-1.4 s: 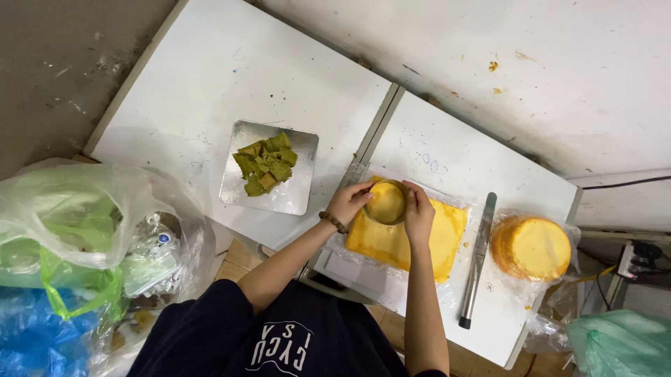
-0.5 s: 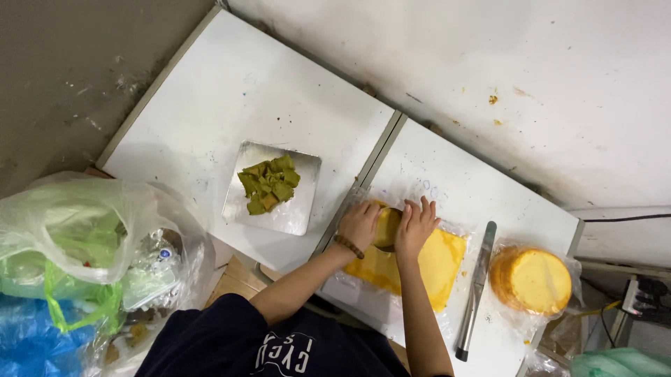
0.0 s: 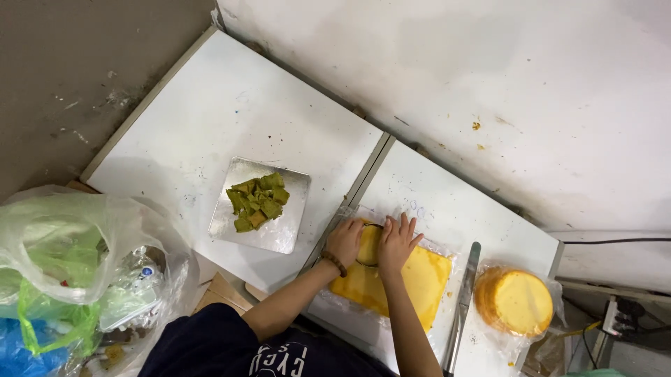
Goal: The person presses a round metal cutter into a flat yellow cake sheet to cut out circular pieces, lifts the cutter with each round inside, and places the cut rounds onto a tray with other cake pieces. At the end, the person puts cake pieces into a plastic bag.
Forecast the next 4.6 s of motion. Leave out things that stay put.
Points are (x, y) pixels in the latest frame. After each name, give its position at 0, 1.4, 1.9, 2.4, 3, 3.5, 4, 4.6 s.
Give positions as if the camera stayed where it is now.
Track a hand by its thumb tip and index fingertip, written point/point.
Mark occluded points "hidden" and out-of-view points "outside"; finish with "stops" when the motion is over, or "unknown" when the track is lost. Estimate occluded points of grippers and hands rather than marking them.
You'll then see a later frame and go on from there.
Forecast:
round metal ring cutter: (370, 244) (381, 246) (410, 284) (420, 299) (462, 326) outside outside outside
small yellow cake round: (368, 245) (384, 245) (408, 284) (419, 293) (418, 314) (417, 299) (493, 309) (520, 312)
left hand: (362, 228)/(361, 224) (348, 304)/(339, 254) (357, 289)/(365, 271) (416, 349)/(430, 307) (432, 308)/(436, 292) (393, 320)/(435, 300) (493, 330)/(509, 294) (485, 339)/(506, 303)
right hand: (388, 222)/(389, 218) (369, 257)/(404, 231) (388, 298)/(445, 266) (409, 310)/(453, 295) (429, 326)/(502, 322) outside outside outside

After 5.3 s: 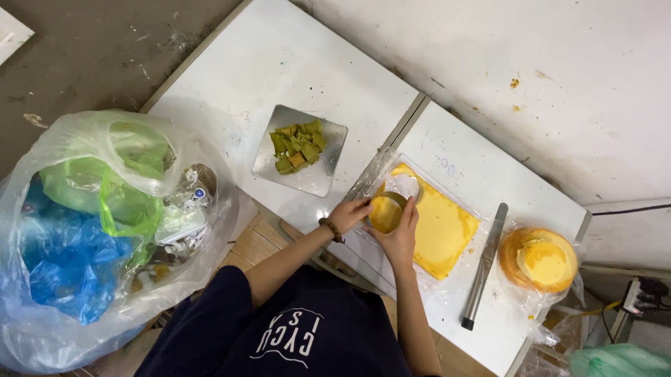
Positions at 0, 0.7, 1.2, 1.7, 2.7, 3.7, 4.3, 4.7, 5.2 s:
left hand: (371, 208)/(373, 200) (373, 215)/(371, 211) (370, 214)/(368, 210) (369, 217)/(372, 208) (371, 211)/(370, 207) (373, 209)/(375, 201) (365, 196)/(388, 199) (377, 194)/(381, 195) (375, 191)/(375, 191)
right hand: (365, 229)/(415, 197) (402, 236)/(404, 232) (403, 227)/(407, 224) (401, 231)/(404, 229) (402, 230)/(403, 229) (407, 227)/(408, 226) (368, 232)/(416, 196) stops

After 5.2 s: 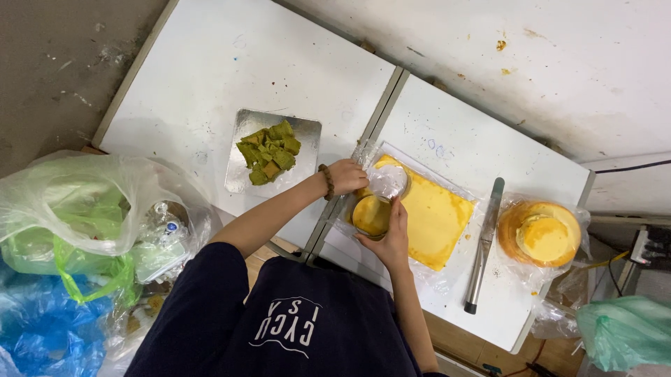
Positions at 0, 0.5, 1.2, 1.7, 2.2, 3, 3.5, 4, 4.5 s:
round metal ring cutter: (372, 215) (372, 215) (372, 215) (373, 214) (370, 216) (374, 215) (372, 216) (369, 212) (385, 208)
small yellow cake round: hidden hidden hidden hidden hidden (369, 215) (369, 215) (369, 215) (389, 209)
left hand: (358, 185)/(359, 185) (379, 180)/(386, 173) (384, 195)/(387, 193) (383, 190)/(386, 194) (397, 197)/(385, 190) (364, 184)/(365, 183) (349, 183)/(352, 180) (338, 210)/(339, 201) (332, 214)/(335, 205)
right hand: (356, 236)/(400, 196) (356, 238)/(399, 196) (355, 237)/(401, 196) (357, 233)/(401, 197) (356, 236)/(397, 195) (389, 193)/(404, 176) (381, 219)/(403, 196) (354, 227)/(394, 198) (375, 220)/(411, 196)

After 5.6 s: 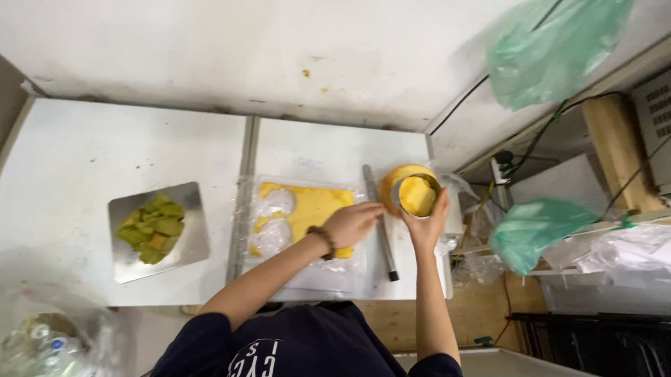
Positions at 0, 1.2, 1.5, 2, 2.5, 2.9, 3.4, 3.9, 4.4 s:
round metal ring cutter: (416, 196) (431, 189) (436, 200) (308, 245) (309, 238) stops
left hand: (373, 222)/(385, 211) (472, 238)/(460, 206) (353, 250)/(344, 235) (276, 238)/(286, 240) (292, 242)/(290, 233) (291, 240)/(287, 228) (289, 241)/(289, 230) (285, 241)/(282, 231) (284, 239)/(281, 230)
right hand: (400, 207)/(446, 187) (441, 200)/(456, 175) (425, 226)/(467, 186) (303, 271)/(324, 221) (308, 263)/(329, 222) (315, 252)/(325, 225) (323, 243)/(326, 227) (339, 241)/(338, 237) (317, 249)/(322, 238)

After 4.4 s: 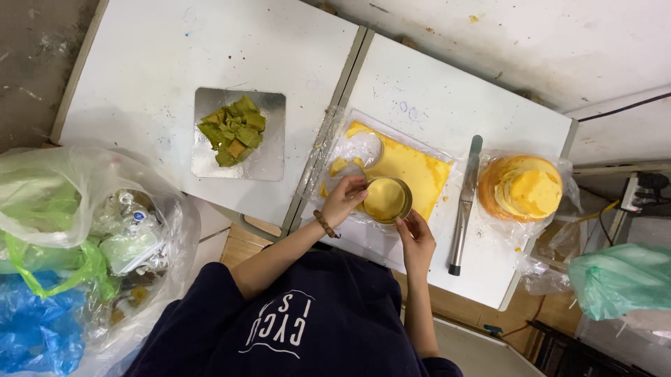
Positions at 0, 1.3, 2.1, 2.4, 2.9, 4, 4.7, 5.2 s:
left hand: (365, 192)/(363, 179) (367, 192)/(362, 174) (368, 193)/(363, 178) (369, 192)/(365, 176) (362, 188)/(362, 182) (377, 187)/(382, 177) (385, 181)/(391, 180) (392, 172)/(388, 154)
right hand: (399, 221)/(408, 209) (412, 222)/(426, 210) (404, 216)/(408, 203) (408, 213)/(410, 202) (450, 214)/(442, 208) (429, 180)/(412, 173) (416, 184)/(412, 176) (413, 173)/(414, 163)

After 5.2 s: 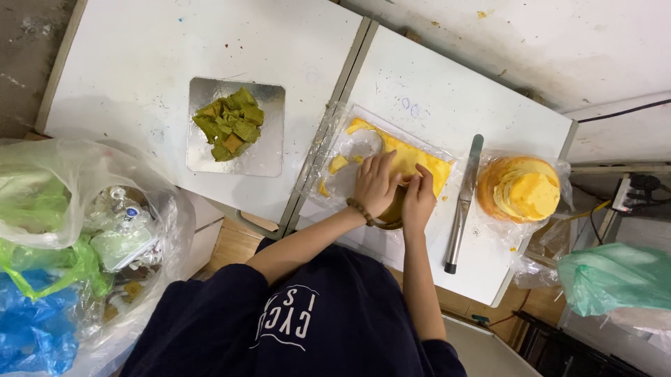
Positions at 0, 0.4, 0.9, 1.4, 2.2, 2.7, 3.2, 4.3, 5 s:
round metal ring cutter: (390, 207) (386, 205) (385, 207) (387, 201) (393, 197) (389, 197) (393, 200) (406, 169) (406, 161)
left hand: (395, 175)/(392, 155) (393, 174)/(392, 146) (388, 171)/(388, 151) (374, 192)/(372, 183) (395, 162)/(392, 133) (375, 157)/(364, 133) (345, 212)/(352, 199) (355, 181)/(355, 166) (389, 158)/(388, 142)
right hand: (416, 177)/(418, 167) (410, 183)/(431, 159) (412, 179)/(422, 164) (411, 200)/(415, 195) (410, 164)/(424, 145) (416, 174)/(428, 155) (379, 216)/(412, 184) (388, 188)/(439, 149) (429, 158)/(432, 146)

